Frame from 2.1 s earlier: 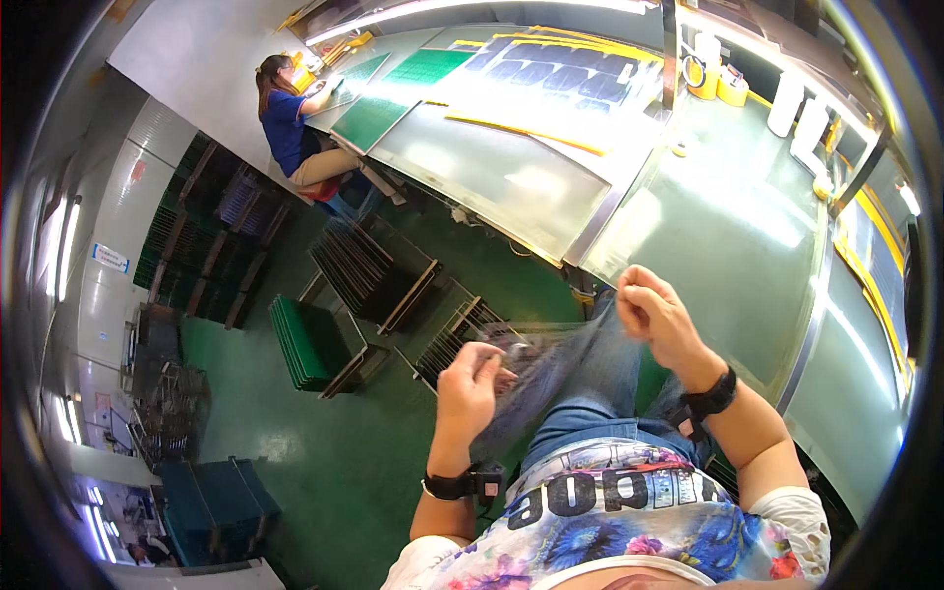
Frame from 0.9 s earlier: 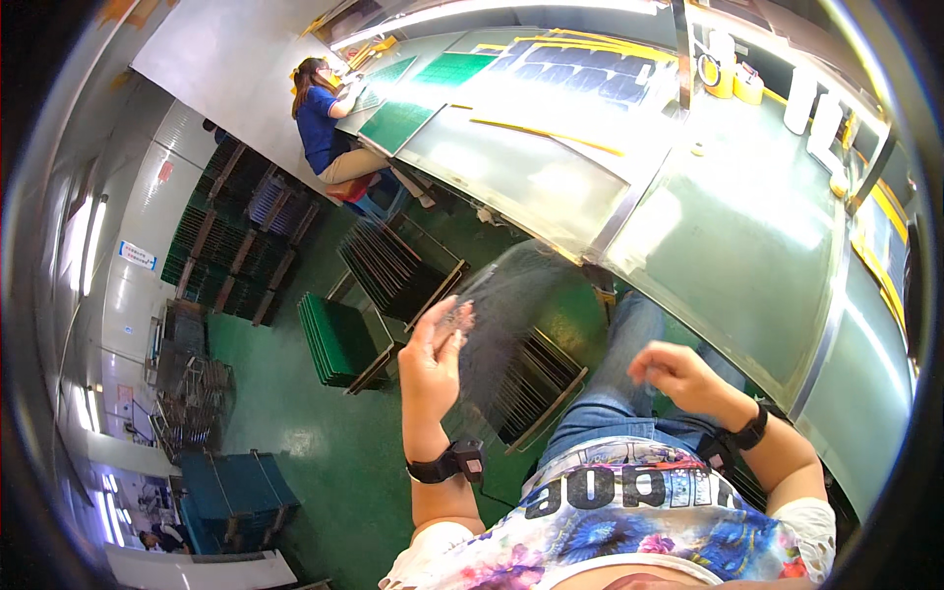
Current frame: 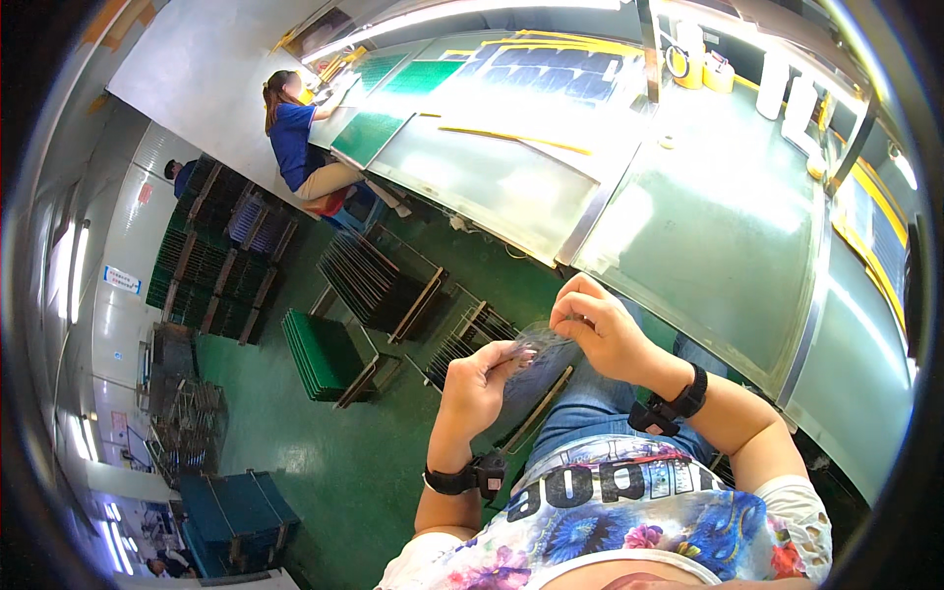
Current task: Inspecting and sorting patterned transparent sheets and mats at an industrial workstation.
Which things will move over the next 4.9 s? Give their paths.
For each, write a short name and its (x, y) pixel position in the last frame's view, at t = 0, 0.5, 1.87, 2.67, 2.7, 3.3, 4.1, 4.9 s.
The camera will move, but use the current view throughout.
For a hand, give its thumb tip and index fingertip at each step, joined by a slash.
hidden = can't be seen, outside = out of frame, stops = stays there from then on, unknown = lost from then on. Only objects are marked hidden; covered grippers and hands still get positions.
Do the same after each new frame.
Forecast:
transparent film sheets with black circuit pattern: (537, 369) (535, 370) (541, 384) (547, 400) (546, 401) (554, 405) (567, 404) (554, 419)
left hand: (517, 361)/(525, 349) (510, 366)/(519, 342) (515, 382)/(509, 388) (516, 400)/(508, 407) (517, 399)/(511, 406) (525, 398)/(532, 406) (551, 394)/(551, 390) (559, 377)/(557, 371)
right hand: (563, 329)/(562, 325) (564, 323)/(555, 302) (569, 352)/(549, 347) (575, 370)/(558, 367) (574, 370)/(560, 366) (577, 375)/(564, 372) (583, 372)/(583, 370) (578, 361)/(582, 354)

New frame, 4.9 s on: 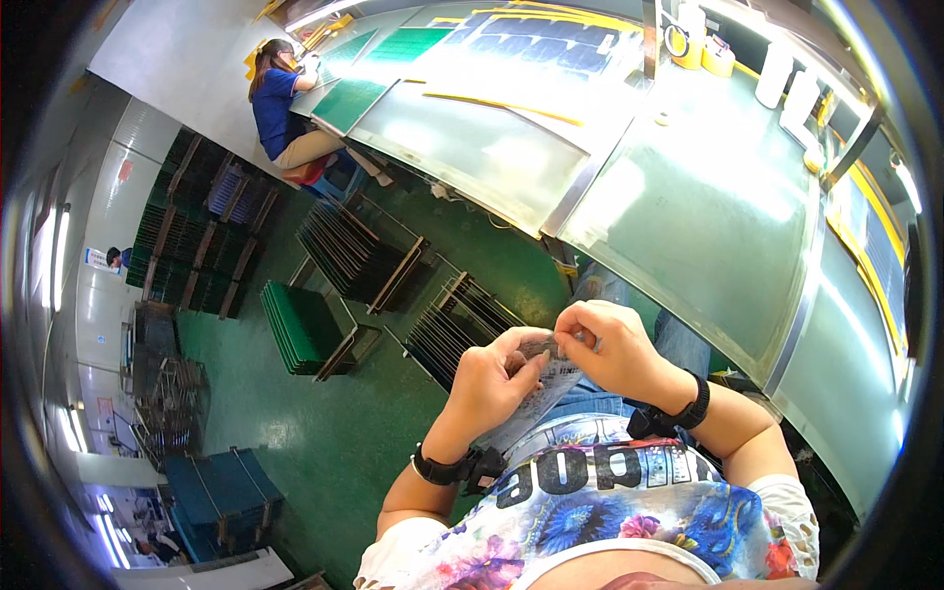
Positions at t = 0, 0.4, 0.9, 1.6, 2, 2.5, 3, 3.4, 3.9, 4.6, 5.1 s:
transparent film sheets with black circuit pattern: (538, 398) (540, 395) (544, 396) (564, 387) (561, 385) (572, 403) (578, 390) (577, 391) (575, 362) (580, 359) (563, 361)
crinkled strip of used clear tape: hidden hidden hidden hidden hidden hidden hidden hidden (613, 329) (617, 329) (578, 292)
left hand: (544, 354)/(542, 347) (553, 351)/(554, 334) (562, 363)/(564, 355) (563, 378)/(563, 364) (562, 369)/(566, 341) (582, 401)/(592, 398) (587, 411)/(599, 405) (585, 417)/(600, 406) (555, 395)/(569, 380) (529, 394)/(545, 377) (519, 393)/(536, 376)
right hand: (564, 338)/(569, 331) (564, 338)/(567, 333) (570, 346)/(578, 339) (585, 344)/(581, 343) (590, 348)/(584, 341) (600, 374)/(599, 367) (595, 370)/(596, 363) (590, 361)/(594, 358) (633, 284)/(627, 280) (660, 321)/(633, 275) (616, 344)/(620, 325)

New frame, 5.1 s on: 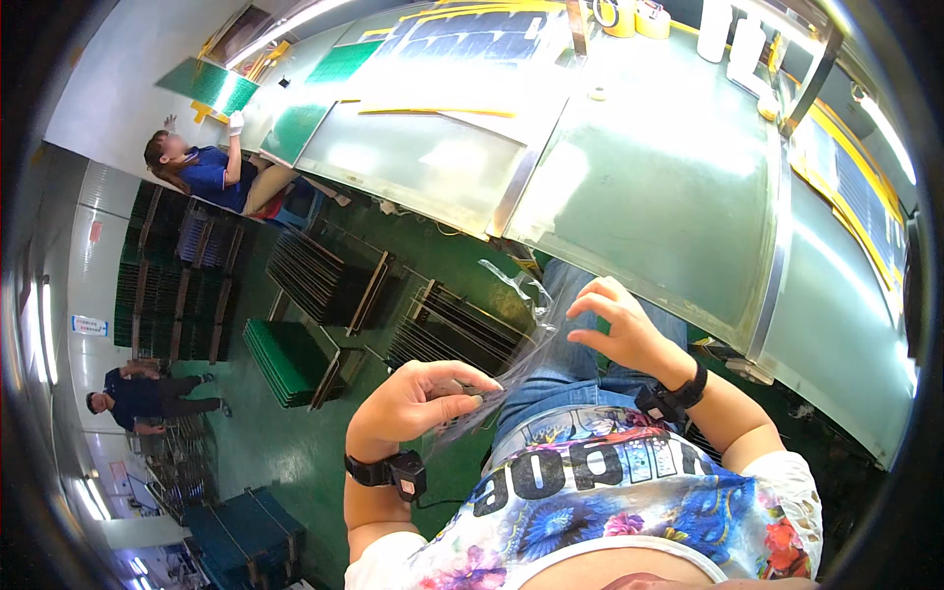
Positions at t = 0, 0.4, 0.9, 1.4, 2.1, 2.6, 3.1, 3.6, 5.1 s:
transparent film sheets with black circuit pattern: (516, 369) (508, 384) (515, 385) (547, 355) (585, 349) (594, 346) (596, 346) (594, 338) (496, 386)
crinkled strip of used clear tape: (528, 292) (533, 322) (535, 359) (587, 332) (641, 386) (647, 391) (646, 392) (667, 365) (815, 318)
left hand: (476, 407)/(491, 387) (469, 399)/(483, 381) (463, 395)/(478, 380) (547, 452)/(573, 427) (550, 447)/(578, 432) (550, 442)/(569, 438) (551, 448)/(572, 448) (557, 438)/(580, 428) (378, 450)/(389, 424)
right hand: (576, 338)/(577, 318) (574, 355)/(580, 352) (624, 377)/(628, 381) (608, 384)/(613, 380) (686, 445)/(686, 443) (699, 419)/(699, 421) (698, 407)/(695, 408) (694, 403)/(700, 379) (831, 321)/(827, 317)

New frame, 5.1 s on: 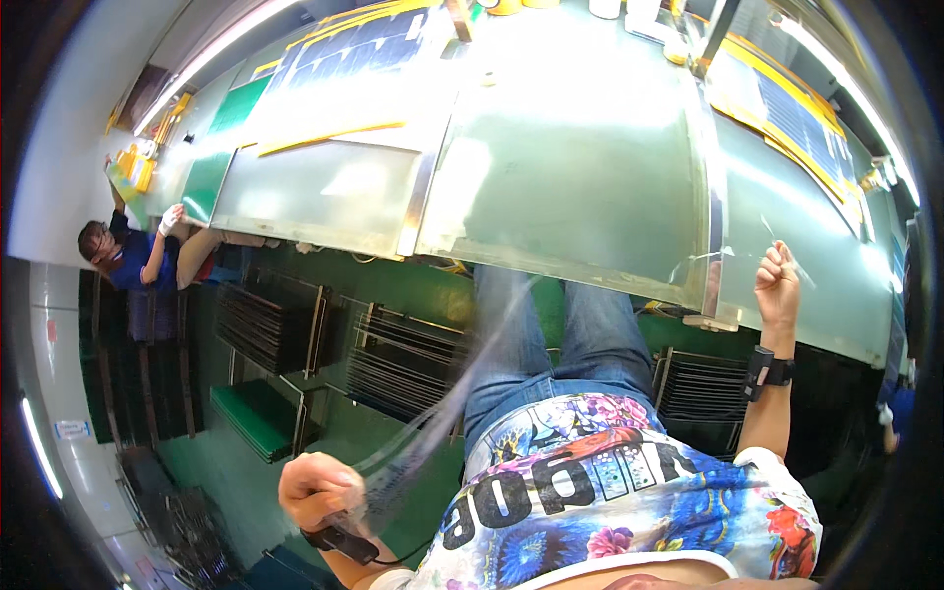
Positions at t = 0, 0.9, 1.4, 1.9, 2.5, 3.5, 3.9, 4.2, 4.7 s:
transparent film sheets with black circuit pattern: (435, 413) (338, 328) (419, 211) (495, 119) (523, 107) (492, 54) (446, 53) (385, 48) (366, 25)
crinkled strip of used clear tape: (767, 254) (762, 344) (763, 352) (780, 357) hidden hidden hidden hidden hidden
left hand: (339, 503)/(340, 476) (141, 451)/(139, 434) unknown
right hand: (786, 252)/(780, 250) (755, 356)/(752, 357) (765, 347)/(763, 342) (789, 369)/(796, 365) (770, 344)/(804, 347) (756, 344)/(761, 335) (744, 279)/(765, 226) (602, 168)/(627, 92) (638, 83)/(613, 86)

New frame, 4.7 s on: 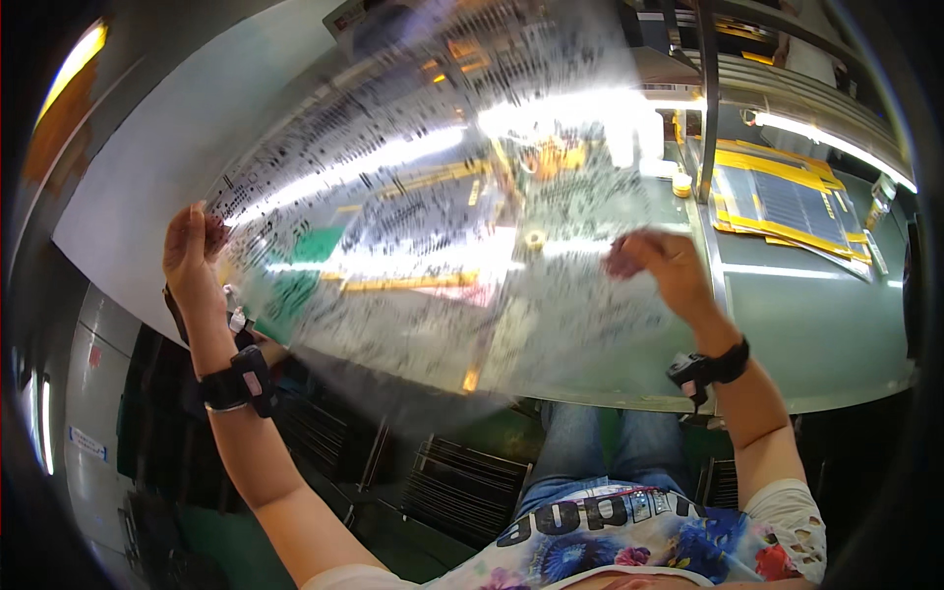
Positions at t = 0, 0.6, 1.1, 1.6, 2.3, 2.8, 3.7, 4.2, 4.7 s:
transparent film sheets with black circuit pattern: (443, 221) (467, 324) (451, 339) (436, 333) (456, 319) (463, 324) stops
small roll of clear yellowish tape: (534, 240) (534, 240) (534, 240) (534, 246) (594, 277) (555, 369) (542, 376) (528, 418) (528, 408)
left hand: (196, 218)/(199, 209) (397, 405)/(440, 373) (429, 396)/(430, 393) (412, 390)/(411, 386) (417, 357)/(406, 371) (562, 398)/(551, 370) (551, 394)/(546, 389) (552, 441)/(531, 441) (543, 422)/(532, 429)
right hand: (622, 253)/(608, 257) (487, 386)/(474, 370) (549, 319)/(546, 309) (552, 253)/(541, 248) (613, 288)/(607, 279) (579, 377)/(570, 368) (550, 367)/(554, 365) (560, 225)/(563, 222) (558, 225)/(560, 222)

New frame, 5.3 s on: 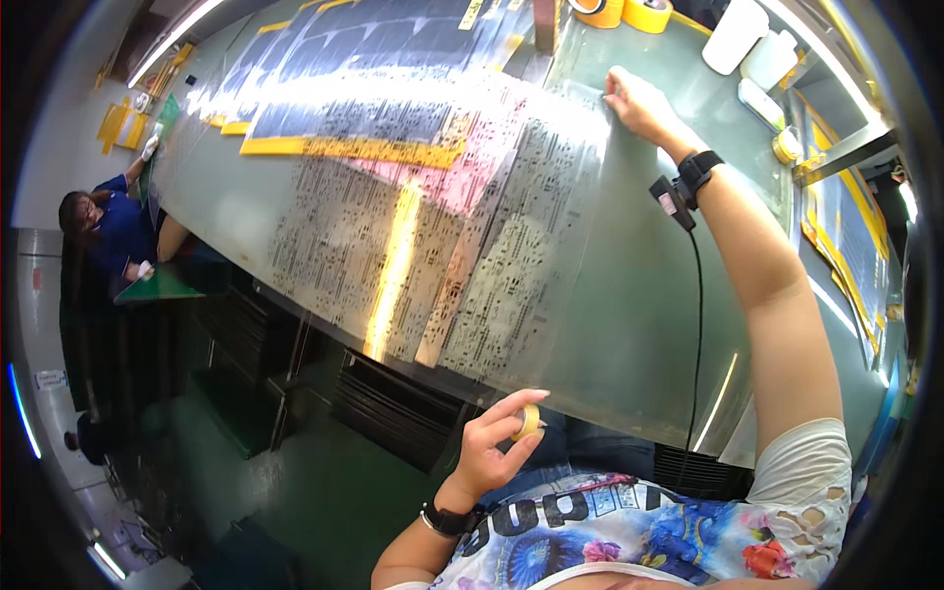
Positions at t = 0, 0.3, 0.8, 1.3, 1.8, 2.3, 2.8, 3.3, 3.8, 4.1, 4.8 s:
transparent film sheets with black circuit pattern: (431, 229) (431, 229) (431, 229) (431, 229) (431, 229) (423, 237) (420, 230) (422, 213) (428, 211) (420, 210) (420, 210)
small roll of clear yellowish tape: (527, 422) (520, 415) (518, 411) (521, 405) (524, 404) (532, 401) (578, 432) (468, 347) (479, 346) (504, 379) (519, 388)
left hand: (535, 433)/(529, 434) (534, 430)/(534, 429) (529, 421)/(527, 431) (530, 410)/(531, 416) (536, 410)/(528, 400) (546, 414)/(537, 399) (575, 453)/(576, 439) (478, 358)/(472, 350) (492, 362)/(485, 351) (512, 399)/(516, 387) (531, 402)/(514, 399)
right hand: (607, 96)/(612, 87) (607, 99)/(611, 93) (607, 97)/(611, 91) (558, 297)/(570, 267) (542, 363)/(548, 352) (543, 362)/(546, 349) (539, 357)/(543, 346) (548, 300)/(528, 254) (548, 288)/(529, 244) (529, 325)/(519, 322) (534, 270)/(539, 267)

